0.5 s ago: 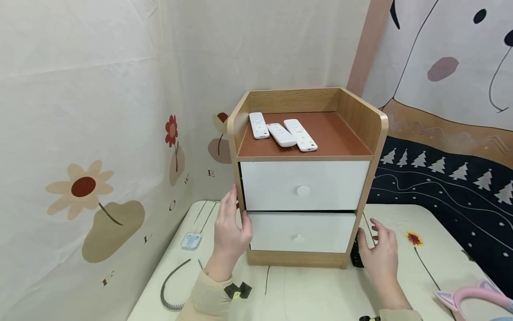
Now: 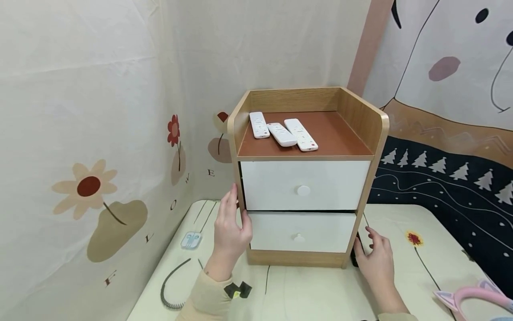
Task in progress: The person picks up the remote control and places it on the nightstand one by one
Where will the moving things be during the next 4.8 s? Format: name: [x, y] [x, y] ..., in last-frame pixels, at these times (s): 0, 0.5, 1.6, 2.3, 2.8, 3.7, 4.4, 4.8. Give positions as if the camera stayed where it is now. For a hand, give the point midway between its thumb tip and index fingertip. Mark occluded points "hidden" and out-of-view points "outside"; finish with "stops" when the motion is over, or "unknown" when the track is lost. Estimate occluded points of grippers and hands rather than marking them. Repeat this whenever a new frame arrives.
black remote control: [354, 253] [359, 247] [359, 247] [362, 239] [373, 215] [389, 174] [407, 134] [395, 125]
right hand: [356, 235] [352, 245] [352, 251] [355, 244] [367, 222] [383, 178] [403, 149] [393, 143]

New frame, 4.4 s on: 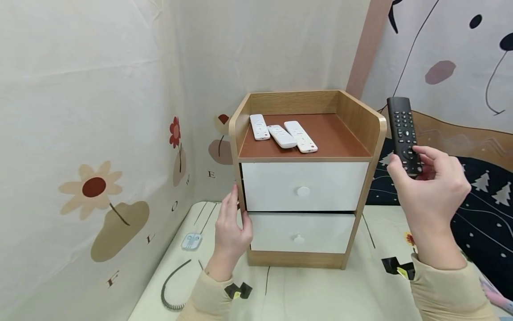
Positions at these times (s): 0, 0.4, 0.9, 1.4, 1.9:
black remote control: [404, 136] [392, 126] [350, 139] [340, 142] [332, 144]
right hand: [401, 150] [391, 145] [350, 155] [342, 157] [336, 150]

